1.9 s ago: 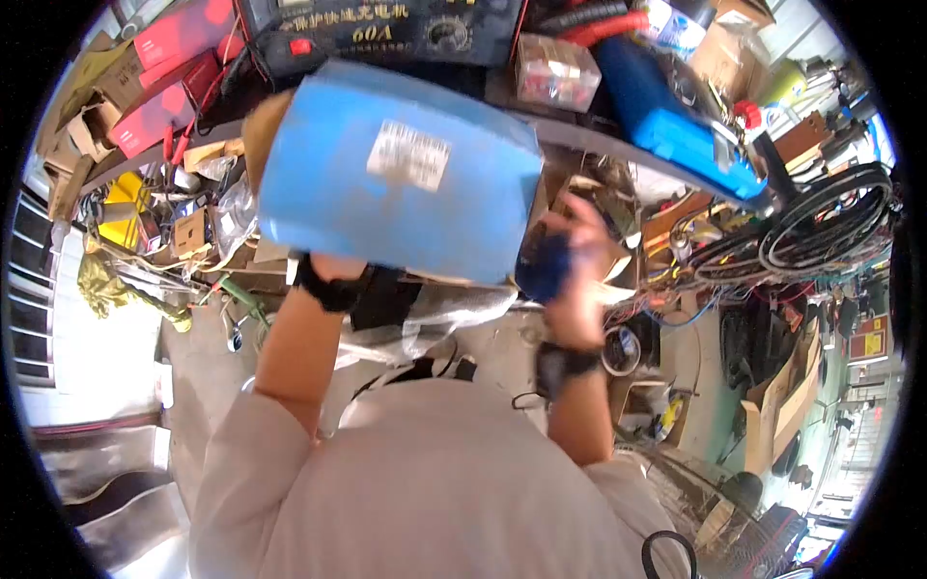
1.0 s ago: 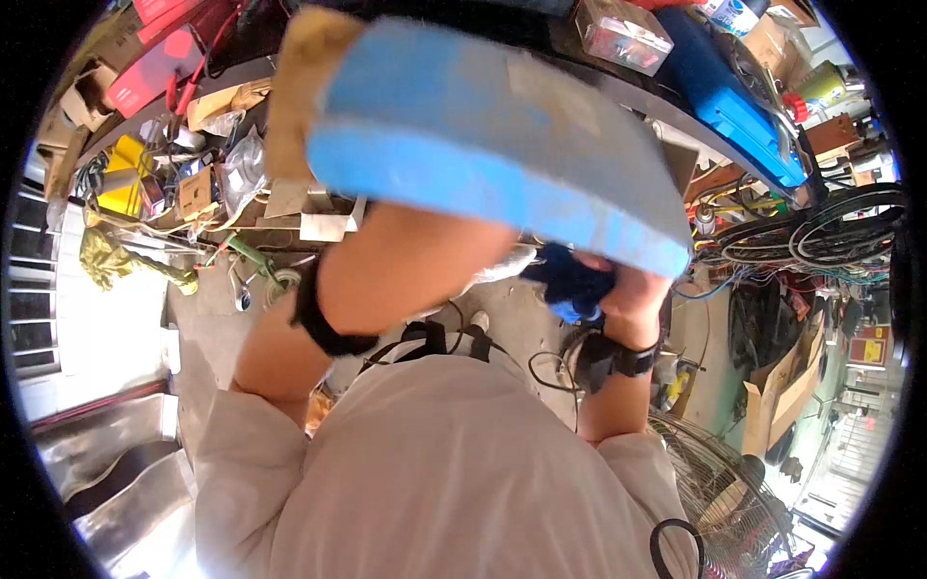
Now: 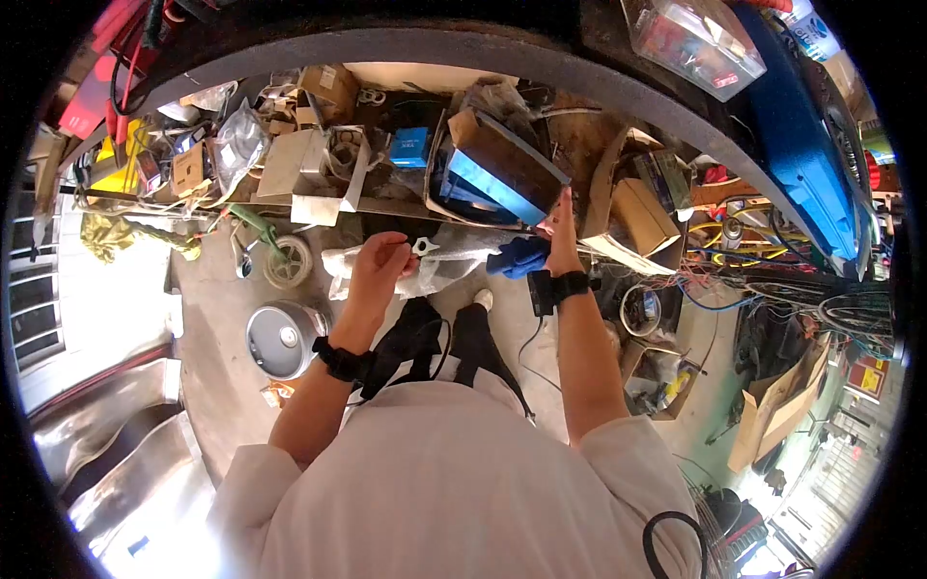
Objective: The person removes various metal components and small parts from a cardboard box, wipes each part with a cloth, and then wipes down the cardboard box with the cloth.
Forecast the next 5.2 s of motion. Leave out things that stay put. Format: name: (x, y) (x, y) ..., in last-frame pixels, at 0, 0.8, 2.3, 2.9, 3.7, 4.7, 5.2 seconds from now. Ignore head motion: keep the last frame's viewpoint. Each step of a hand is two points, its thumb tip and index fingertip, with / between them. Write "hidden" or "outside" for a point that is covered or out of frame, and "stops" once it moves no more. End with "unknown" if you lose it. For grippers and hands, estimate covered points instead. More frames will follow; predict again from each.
dark blue cloth: (519, 258) (637, 316) (534, 284) (556, 286) (632, 325) (656, 348) (647, 335)
small metal part with ring end: (423, 248) (502, 237) hidden hidden (623, 288) hidden hidden
left hand: (405, 246)/(406, 238) (491, 250)/(495, 250) (534, 246)/(544, 250) (548, 259)/(539, 257) (612, 319)/(611, 296) (853, 126)/(842, 103) (694, 386)/(707, 370)
right hand: (566, 193)/(548, 200) (733, 337)/(720, 306) (561, 289)/(573, 255) (564, 292)/(575, 262) (629, 308)/(644, 298) (695, 327)/(678, 312) (695, 314)/(665, 298)

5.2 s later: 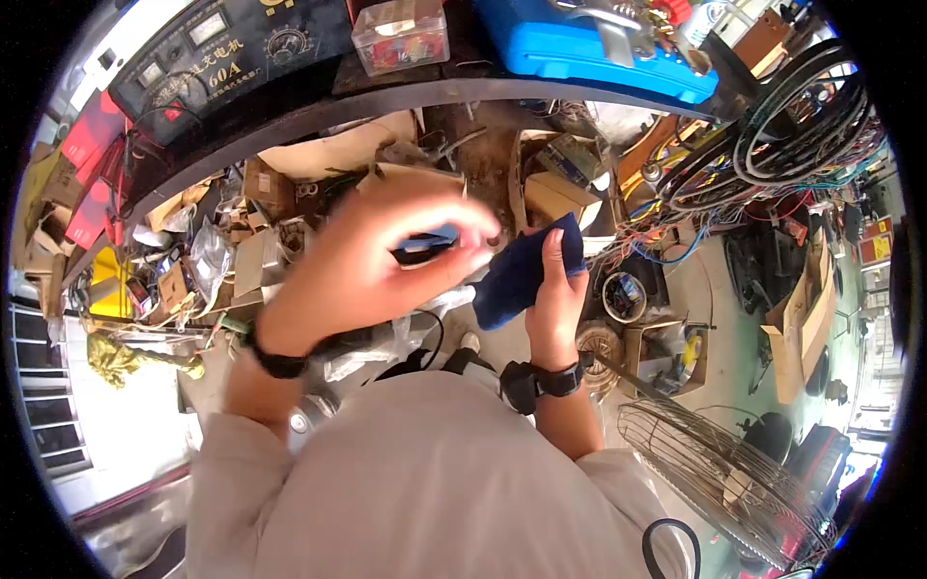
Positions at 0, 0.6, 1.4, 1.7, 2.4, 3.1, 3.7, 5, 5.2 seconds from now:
blue cardboard box: (417, 181) (417, 181) (417, 181) (417, 181) (417, 204) (421, 238) (413, 225) (422, 178) (422, 178)
dark blue cloth: (524, 272) (461, 269) (439, 252) (458, 279) (526, 298) (476, 280) (463, 277) (442, 275) (450, 277)
flat silver metal piece: hidden hidden hidden hidden hidden hidden (413, 232) (423, 261) (425, 266)
left hand: (482, 254)/(484, 234) (434, 256)/(427, 250) (403, 238)/(402, 237) (411, 221)/(413, 221) (412, 235)/(420, 225) (443, 238)/(449, 221) (402, 233)/(402, 229) (415, 275)/(416, 267) (415, 279)/(412, 274)
right hand: (558, 232)/(529, 234) (491, 244)/(491, 252) (525, 253)/(518, 251) (479, 285)/(477, 265) (554, 283)/(536, 266) (483, 262)/(487, 247) (467, 260)/(468, 249) (444, 272)/(447, 252) (452, 272)/(452, 258)

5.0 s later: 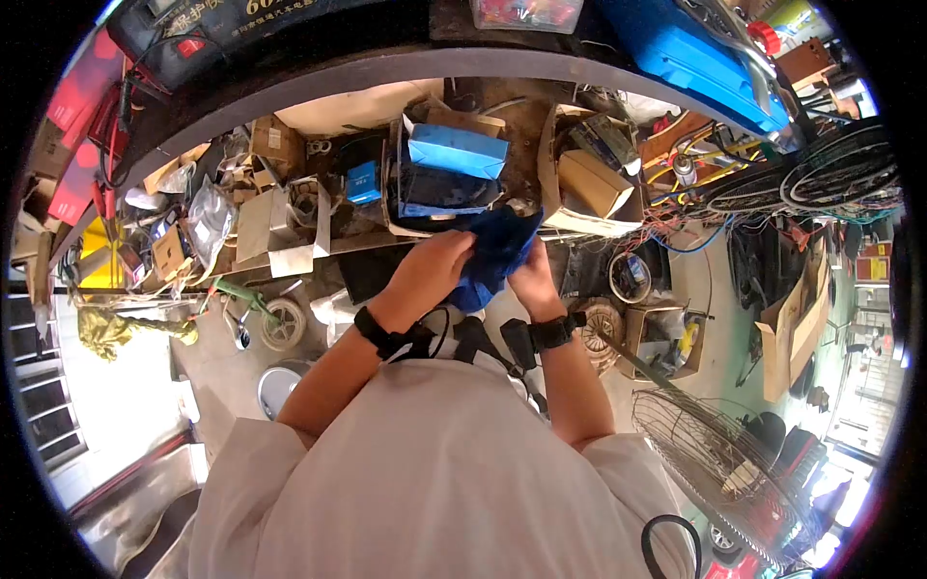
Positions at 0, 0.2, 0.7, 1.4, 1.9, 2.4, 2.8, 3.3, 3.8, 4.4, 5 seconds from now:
blue cardboard box: (458, 146) (458, 146) (458, 146) (458, 146) (458, 146) (458, 146) (458, 146) (458, 146) (458, 146) (470, 145) (441, 162)
dark blue cloth: (494, 255) (501, 257) (482, 241) (501, 282) (600, 295) (678, 293) (690, 290) (689, 278) (650, 254) (602, 275) (549, 252)
flat silver metal piece: (476, 238) (478, 244) (487, 217) (543, 253) (609, 324) (727, 384) (784, 20) hidden hidden hidden hidden
left hand: (467, 253)/(468, 245) (467, 258)/(463, 252) (472, 258)/(471, 247) (487, 255)/(495, 237) (589, 331)/(601, 310) (724, 358)/(732, 346) (780, 10)/(783, 12) (755, 28)/(757, 28) (543, 226)/(535, 186) (435, 159)/(444, 135) (435, 198)/(429, 197)
right hand: (495, 250)/(499, 229) (498, 251)/(499, 235) (487, 251)/(492, 233) (483, 294)/(482, 259) (618, 268)/(613, 245) (679, 270)/(674, 255) (715, 278)/(684, 249) (707, 258)/(689, 243) (654, 235)/(650, 225) (632, 262)/(616, 246) (582, 238)/(562, 222)

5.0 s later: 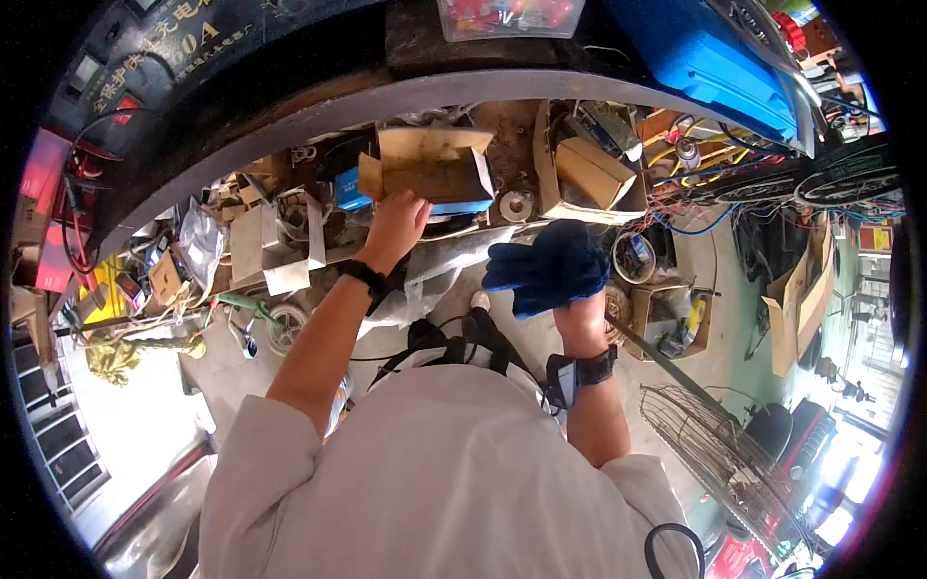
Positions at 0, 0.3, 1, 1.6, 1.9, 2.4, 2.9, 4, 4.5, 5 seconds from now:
blue cardboard box: (429, 171) (444, 173) (440, 189) (441, 183) (460, 187) (460, 154) stops
dark blue cloth: (550, 269) (540, 265) (509, 204) (510, 229) (515, 226) (539, 244) (529, 246) (525, 268) (532, 257) (529, 265)
left hand: (427, 208)/(421, 207) (453, 198)/(454, 196) (452, 230)/(453, 219) (489, 190)/(485, 182) (464, 180)/(453, 179) (443, 212)/(441, 208) (493, 224)/(487, 193) (511, 257)/(504, 235) (509, 257)/(499, 225) (498, 254)/(485, 226)
right hand: (585, 254)/(563, 235) (568, 243)/(547, 232) (511, 207)/(522, 191) (516, 230)/(515, 215) (520, 217)/(514, 207) (561, 229)/(539, 221) (532, 244)/(539, 224) (529, 263)/(535, 254) (531, 257)/(537, 247) (521, 268)/(526, 249)

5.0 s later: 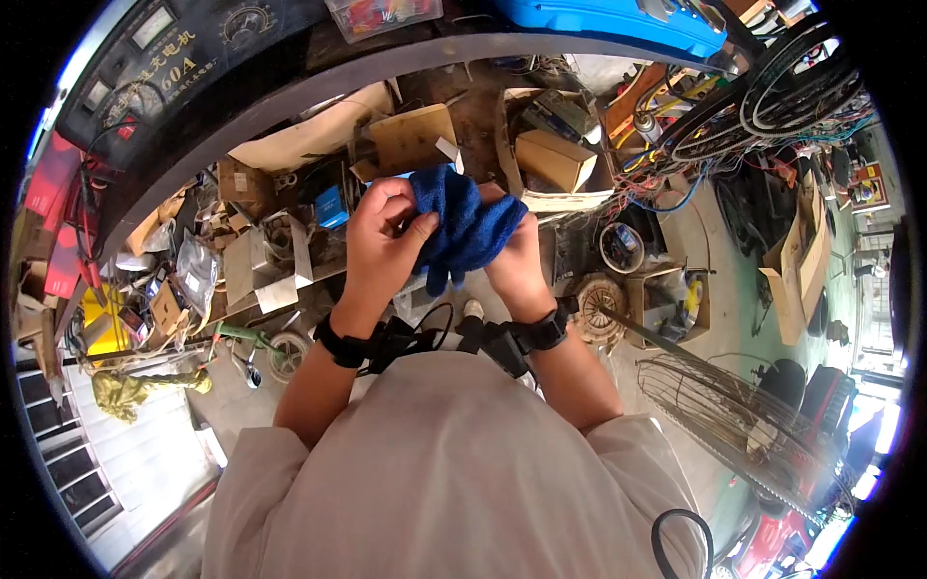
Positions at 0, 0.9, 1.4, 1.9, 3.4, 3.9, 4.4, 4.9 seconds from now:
blue cardboard box: (411, 151) (411, 151) (411, 151) (411, 151) (411, 151) (415, 161) (412, 164) (391, 189)
dark blue cloth: (463, 223) (453, 223) (477, 238) (562, 241) (589, 210) (570, 206) (551, 243) (451, 259)
tiny dark metal part: hidden (437, 225) (476, 216) (516, 208) hidden hidden hidden hidden
left hand: (432, 216)/(418, 193) (428, 225)/(397, 175) (455, 232)/(448, 217) (529, 221)/(519, 208) unknown
right hand: (457, 227)/(459, 209) (460, 213)/(444, 196) (476, 238)/(475, 205) (544, 223)/(549, 196) (610, 195)/(603, 176) (592, 183)/(573, 171) (568, 219)/(555, 213) (467, 233)/(476, 180)

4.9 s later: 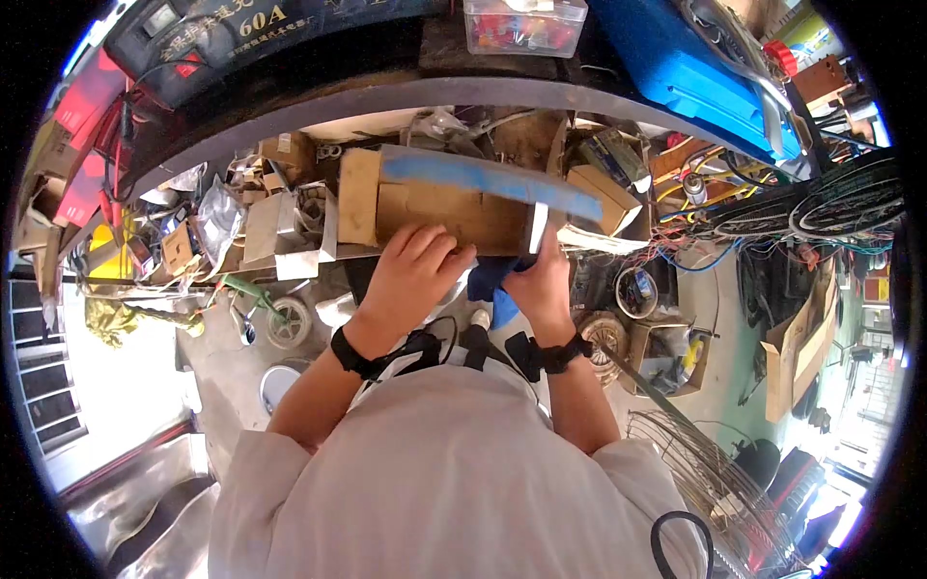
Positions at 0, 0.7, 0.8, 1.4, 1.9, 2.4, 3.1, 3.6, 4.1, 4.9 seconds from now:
blue cardboard box: (456, 203) (442, 211) (462, 232) (431, 207) (472, 213) (489, 222) (498, 241) (505, 245) (483, 247) (393, 233)
dark blue cloth: (495, 284) (525, 273) (522, 289) (509, 282) (534, 300) (536, 290) (570, 300) (558, 298) (531, 305) (545, 268)
left hand: (448, 270)/(464, 251) (460, 305)/(479, 277) (461, 311)/(480, 289) (424, 198)/(439, 179) (417, 186)/(452, 187) (441, 228)/(441, 209) (386, 275)/(370, 214) (391, 257)/(401, 228) (418, 266)/(409, 230) (425, 280)/(318, 211)
right hand: (516, 263)/(538, 214) (537, 263)/(541, 238) (546, 256)/(546, 244) (524, 283)/(524, 248) (571, 298)/(570, 244) (589, 266)/(602, 233) (621, 252)/(620, 229) (592, 249)/(589, 237) (549, 261)/(572, 220) (580, 256)/(585, 234)

